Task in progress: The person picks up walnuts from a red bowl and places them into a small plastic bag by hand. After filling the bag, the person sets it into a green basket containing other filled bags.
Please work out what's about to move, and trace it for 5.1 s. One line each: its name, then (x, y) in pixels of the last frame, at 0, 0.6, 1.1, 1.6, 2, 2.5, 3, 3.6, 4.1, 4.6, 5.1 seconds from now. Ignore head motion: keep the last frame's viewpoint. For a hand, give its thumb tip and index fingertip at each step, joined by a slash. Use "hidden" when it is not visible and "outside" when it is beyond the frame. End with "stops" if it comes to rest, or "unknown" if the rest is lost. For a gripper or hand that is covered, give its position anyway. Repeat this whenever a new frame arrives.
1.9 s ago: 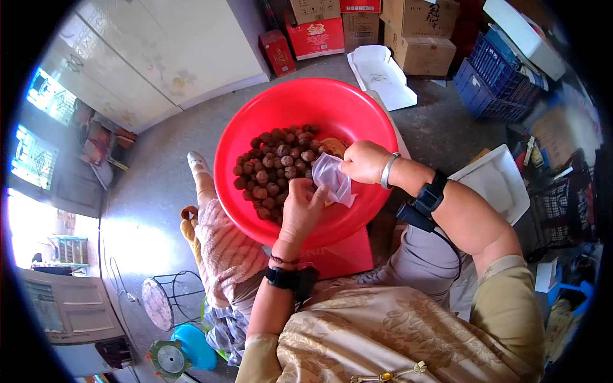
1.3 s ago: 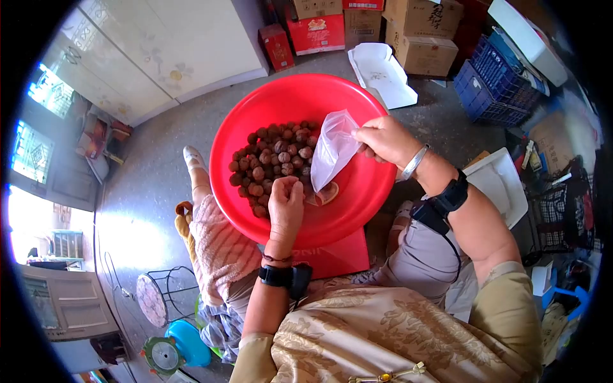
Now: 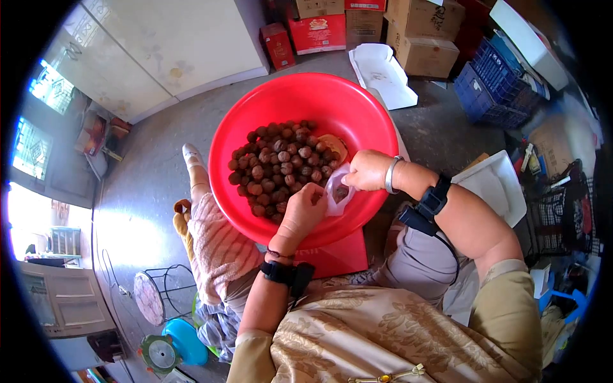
brown walnut: hidden hidden hidden hidden (257, 191) (318, 184) hidden hidden hidden hidden hidden
brown walnut: hidden hidden hidden hidden hidden hidden hidden hidden (256, 179) (313, 180) hidden
left hand: (327, 193)/(322, 191) (318, 188)/(316, 186) (266, 186)/(263, 181) (256, 199)/(259, 189) (261, 200)/(257, 191) (313, 185)/(303, 174) (264, 193)/(262, 187) (257, 189)/(257, 185) (257, 182)/(254, 177) (308, 184)/(302, 173) (273, 187)/(269, 179)

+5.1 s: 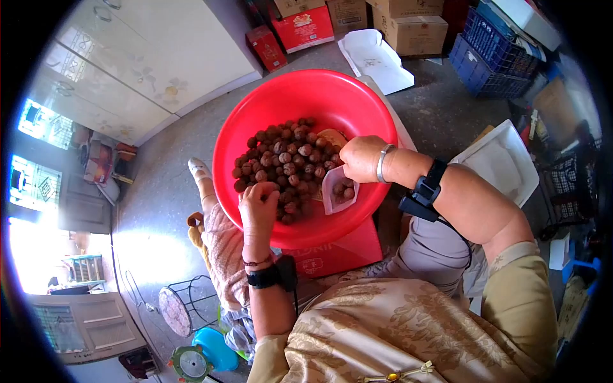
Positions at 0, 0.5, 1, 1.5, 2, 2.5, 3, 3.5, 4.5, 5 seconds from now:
brown walnut: hidden hidden (281, 195) (302, 180) hidden hidden hidden hidden hidden hidden
brown walnut: hidden hidden hidden hidden hidden hidden (291, 193) (302, 187) hidden hidden
left hand: (275, 190)/(270, 183) (279, 200)/(278, 189) (283, 198)/(277, 184) (302, 185)/(295, 179) (293, 186)/(287, 177) (286, 207)/(285, 196) (292, 196)/(290, 189) (298, 185)/(300, 182) (257, 184)/(252, 176) (262, 179)/(254, 167)

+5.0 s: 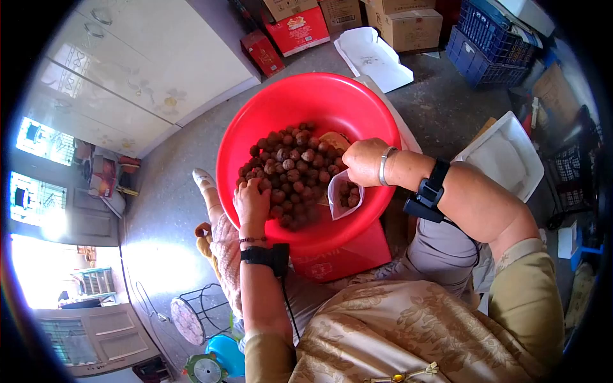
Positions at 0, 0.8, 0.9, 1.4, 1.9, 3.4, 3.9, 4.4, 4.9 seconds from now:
brown walnut: (264, 185) (312, 187) (323, 187) (341, 195) (338, 194) (340, 193) (340, 193) hidden hidden
brown walnut: hidden hidden hidden hidden hidden (277, 183) (316, 185) hidden hidden
left hand: (266, 188)/(257, 176) (308, 190)/(304, 182) (320, 193)/(312, 183) (319, 192)/(310, 188) (319, 193)/(315, 193) (270, 188)/(273, 181) (312, 191)/(309, 182) (273, 194)/(268, 186) (277, 211)/(273, 202)

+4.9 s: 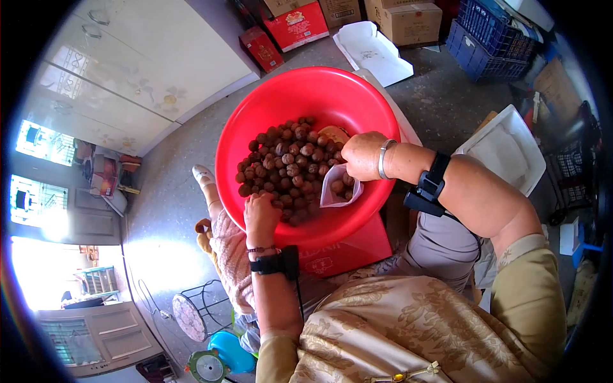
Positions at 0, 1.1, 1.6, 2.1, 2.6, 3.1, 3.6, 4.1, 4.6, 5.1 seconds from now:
left hand: (276, 205)/(272, 197) (306, 187)/(303, 180) (287, 196)/(281, 185) (287, 215)/(285, 204) (296, 215)/(293, 208) (303, 192)/(302, 183) (300, 186)/(298, 175) (288, 212)/(282, 207) (288, 211)/(280, 209) (296, 200)/(294, 190)

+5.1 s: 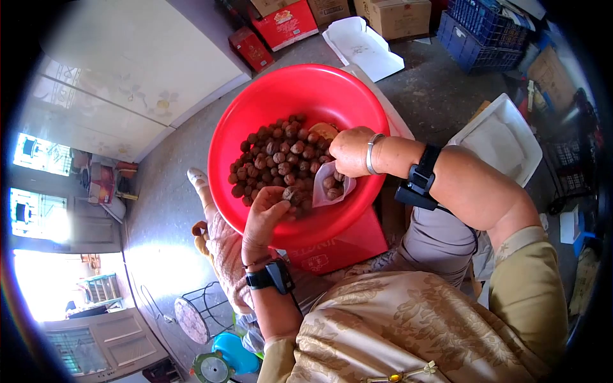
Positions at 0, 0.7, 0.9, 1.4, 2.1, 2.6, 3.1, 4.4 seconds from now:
left hand: (286, 199)/(284, 188) (294, 185)/(293, 179) (293, 197)/(290, 190) (295, 214)/(296, 203) (304, 210)/(303, 203) (304, 213)/(302, 205) (306, 215)/(304, 205) (302, 190)/(301, 185)

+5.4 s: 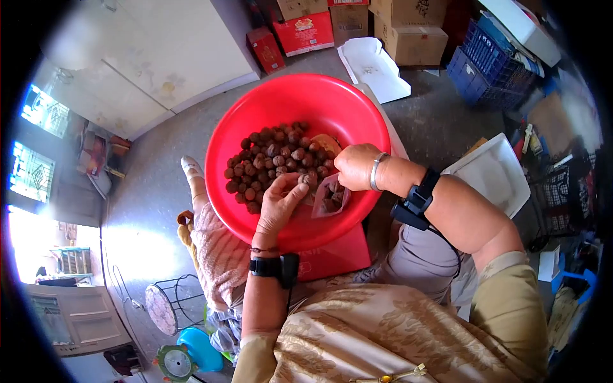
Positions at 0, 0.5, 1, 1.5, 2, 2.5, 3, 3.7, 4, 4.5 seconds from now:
left hand: (302, 182)/(302, 175) (316, 193)/(312, 191) (300, 182)/(301, 179) (267, 180)/(264, 174) (293, 200)/(292, 182) (293, 201)/(294, 192) (295, 210)/(299, 206) (306, 212)/(302, 210) (294, 179)/(293, 175) (300, 181)/(297, 167)

